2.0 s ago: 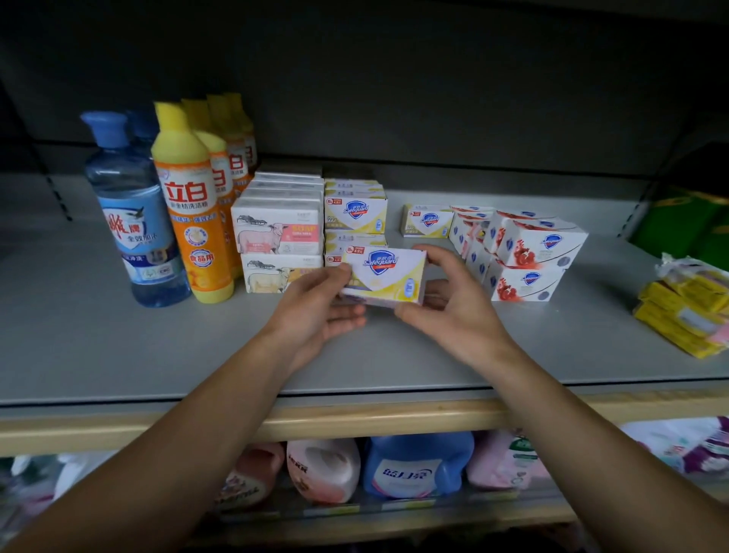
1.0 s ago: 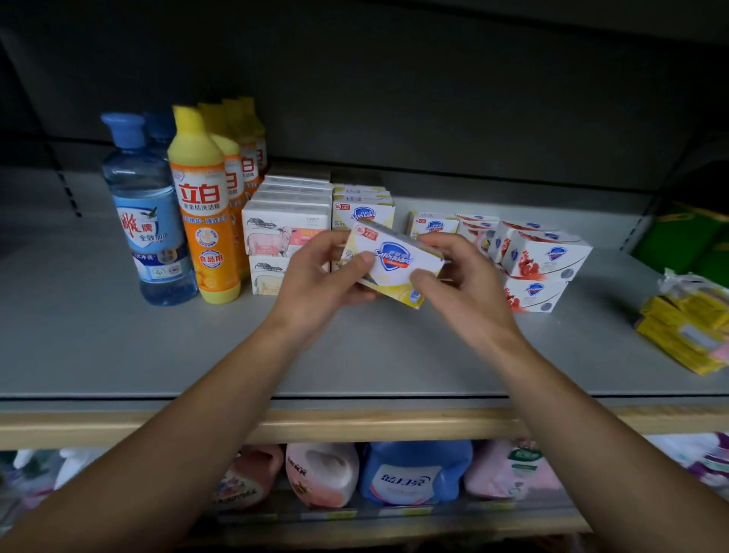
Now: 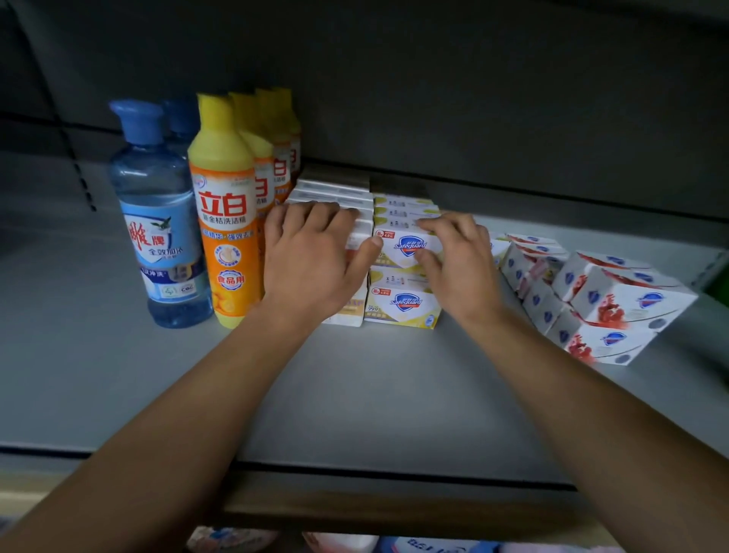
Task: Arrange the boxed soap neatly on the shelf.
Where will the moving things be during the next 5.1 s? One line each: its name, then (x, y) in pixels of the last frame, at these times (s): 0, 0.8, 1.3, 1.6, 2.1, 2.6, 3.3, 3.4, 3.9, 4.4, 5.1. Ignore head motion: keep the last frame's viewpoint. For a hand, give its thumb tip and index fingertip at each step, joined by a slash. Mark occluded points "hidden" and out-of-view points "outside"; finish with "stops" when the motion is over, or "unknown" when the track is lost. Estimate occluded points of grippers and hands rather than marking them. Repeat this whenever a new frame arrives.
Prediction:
white and yellow Safeguard soap box: (492, 252) (492, 252) (495, 250) (485, 249) (500, 247) (524, 267) (433, 355) (430, 357) (427, 324) (375, 350) (439, 289)
left hand: (373, 234)/(349, 217) (491, 264)/(485, 224) (507, 262)/(488, 235) (485, 265)/(471, 233) (501, 245)/(483, 223) (522, 254)/(498, 229) (390, 293)/(394, 365) (388, 293)/(388, 368) (387, 310)/(392, 316) (357, 290)/(410, 303) (407, 269)/(398, 240)
right hand: (425, 250)/(423, 224) (480, 360)/(490, 328) (478, 365)/(487, 333) (481, 364)/(488, 334) (481, 367)/(488, 337) (500, 351)/(542, 280) (473, 324)/(449, 373) (471, 325)/(447, 376) (450, 349)/(456, 308) (366, 411)/(360, 356) (463, 299)/(473, 256)

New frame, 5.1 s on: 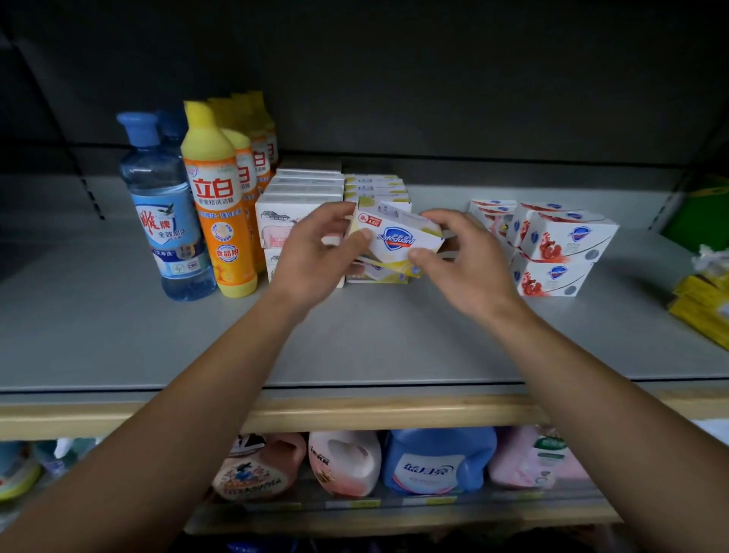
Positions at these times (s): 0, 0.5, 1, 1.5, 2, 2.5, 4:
white and yellow Safeguard soap box: (394, 238) (381, 226) stops
white and red pomegranate soap box: (573, 238) (573, 238) (573, 238) (573, 238) (573, 238) (571, 237) (436, 263)
left hand: (364, 223)/(358, 203) (347, 210)/(330, 196) (345, 212)/(330, 196) (361, 206)/(338, 180) (526, 244)/(520, 212) (551, 245)/(546, 204) (397, 241)/(404, 268)
right hand: (415, 246)/(421, 210) (401, 229)/(402, 198) (395, 229)/(398, 196) (434, 263)/(444, 231) (565, 324)/(576, 311) (566, 324)/(576, 312) (452, 271)/(447, 261)

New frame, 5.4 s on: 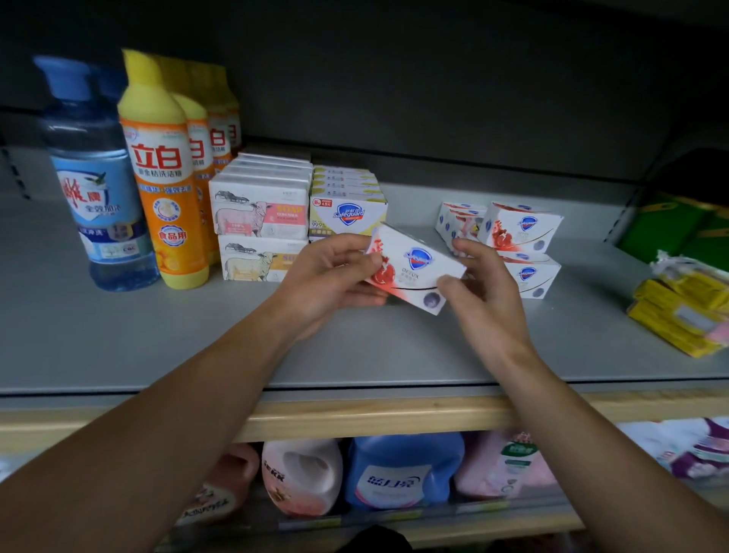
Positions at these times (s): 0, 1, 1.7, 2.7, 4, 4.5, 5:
white and red pomegranate soap box: (412, 269) (423, 287) (390, 214) (398, 210) stops
white and red pomegranate soap box: (525, 277) (525, 277) (525, 277) (525, 277) (457, 280) (448, 268) (456, 264)
left hand: (378, 264)/(382, 255) (365, 224)/(348, 191) (360, 205)/(348, 191) (420, 243)/(402, 214) (426, 267)/(434, 250) (409, 244)/(420, 261) (417, 243)/(417, 274)
right hand: (440, 277)/(445, 248) (428, 274)/(426, 247) (391, 211)/(390, 195) (500, 313)/(504, 295) (507, 323)/(519, 291) (451, 285)/(458, 259) (477, 267)/(459, 273)

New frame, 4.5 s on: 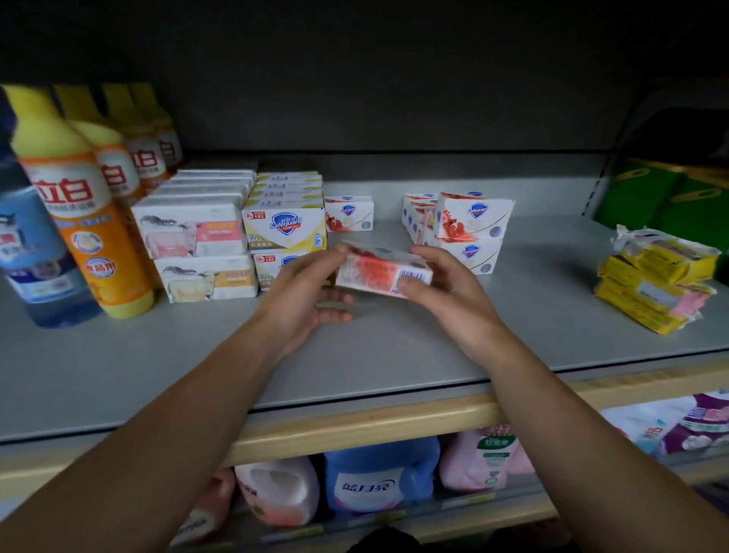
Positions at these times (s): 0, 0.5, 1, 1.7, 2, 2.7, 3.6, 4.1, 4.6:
white and red pomegranate soap box: (384, 271) (389, 266) (375, 256) (364, 258) (391, 281) (391, 246) (349, 213) (351, 219) (351, 219)
left hand: (344, 250)/(358, 266) (351, 248)/(358, 279) (339, 249)/(351, 246) (329, 243)/(347, 247) (362, 276)/(365, 261) (317, 210)/(299, 190) (307, 218)/(290, 201) (310, 234)/(291, 197) (438, 229)/(429, 194)
right hand: (394, 287)/(404, 258) (414, 266)/(402, 274) (399, 275)/(403, 238) (380, 276)/(388, 240) (423, 278)/(428, 262) (397, 243)/(396, 217) (342, 220)/(346, 199) (415, 289)/(422, 264) (459, 312)/(472, 299)

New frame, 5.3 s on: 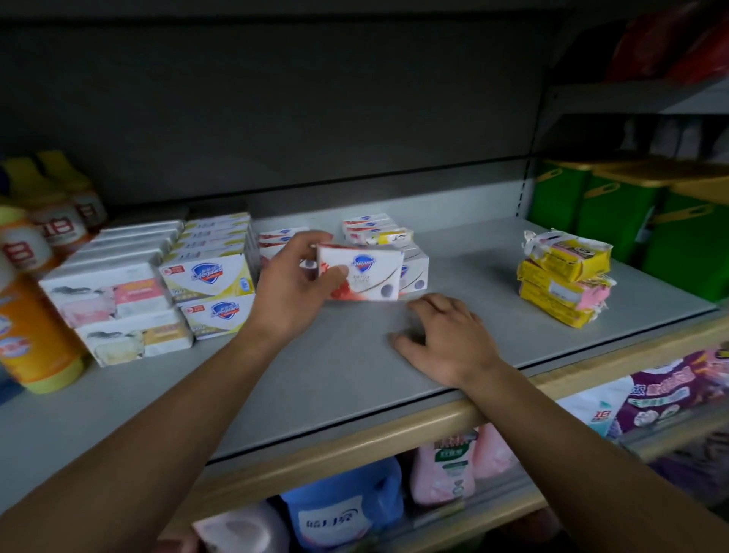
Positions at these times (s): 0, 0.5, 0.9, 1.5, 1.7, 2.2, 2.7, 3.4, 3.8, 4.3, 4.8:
white and red pomegranate soap box: (360, 274) (313, 317) (323, 312) (324, 318) (318, 311) (331, 287) (285, 309) (301, 290) (321, 314) (304, 257) (295, 259)
left hand: (334, 274)/(326, 248) (288, 304)/(290, 302) (287, 300)/(295, 297) (296, 309)/(303, 308) (294, 311)/(295, 285) (294, 319)/(289, 278) (266, 281)/(309, 285) (278, 297)/(292, 287) (299, 304)/(296, 288) (232, 275)/(210, 250) (232, 274)/(208, 248)
right hand: (392, 337)/(405, 305) (321, 345)/(315, 293) (339, 302)/(337, 288) (347, 308)/(340, 304) (342, 306)/(336, 295) (343, 301)/(361, 265) (279, 349)/(262, 316) (339, 292)/(330, 261) (335, 307)/(328, 296) (311, 257)/(311, 231) (295, 256)/(289, 236)

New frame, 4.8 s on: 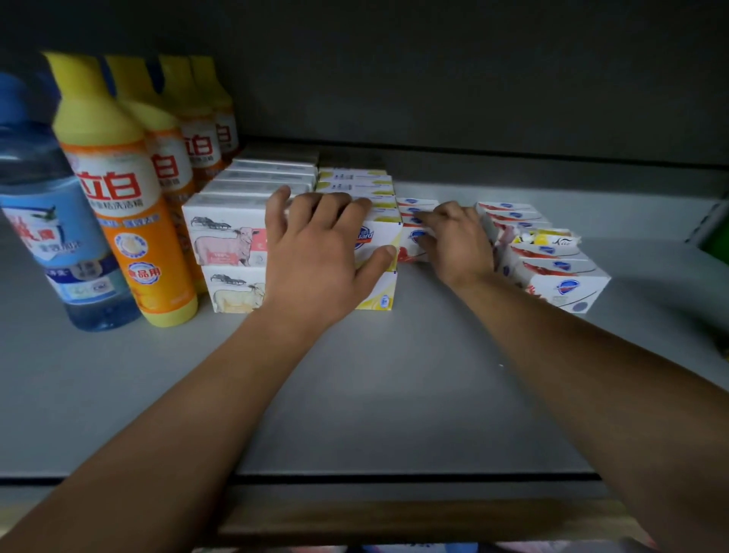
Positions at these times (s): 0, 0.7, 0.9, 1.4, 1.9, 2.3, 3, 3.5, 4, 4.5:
white and red pomegranate soap box: (564, 290) (564, 290) (564, 290) (559, 286) (513, 313) (474, 307) (495, 309) (486, 287) (429, 302) (483, 293)
left hand: (385, 244)/(358, 207) (419, 256)/(399, 214) (491, 295)/(482, 251) (541, 294)/(537, 246) (486, 318)/(485, 278) (445, 290)/(443, 276) (458, 266)/(444, 310) (430, 268)/(446, 263) (394, 239)/(467, 263) (448, 275)/(462, 275)
right hand: (427, 234)/(423, 209) (566, 344)/(560, 314) (585, 370)/(585, 349) (587, 368)/(588, 351) (586, 369)/(589, 337) (490, 350)/(506, 265) (546, 304)/(524, 320) (513, 326)/(530, 257) (419, 362)/(417, 315) (524, 326)/(538, 269)

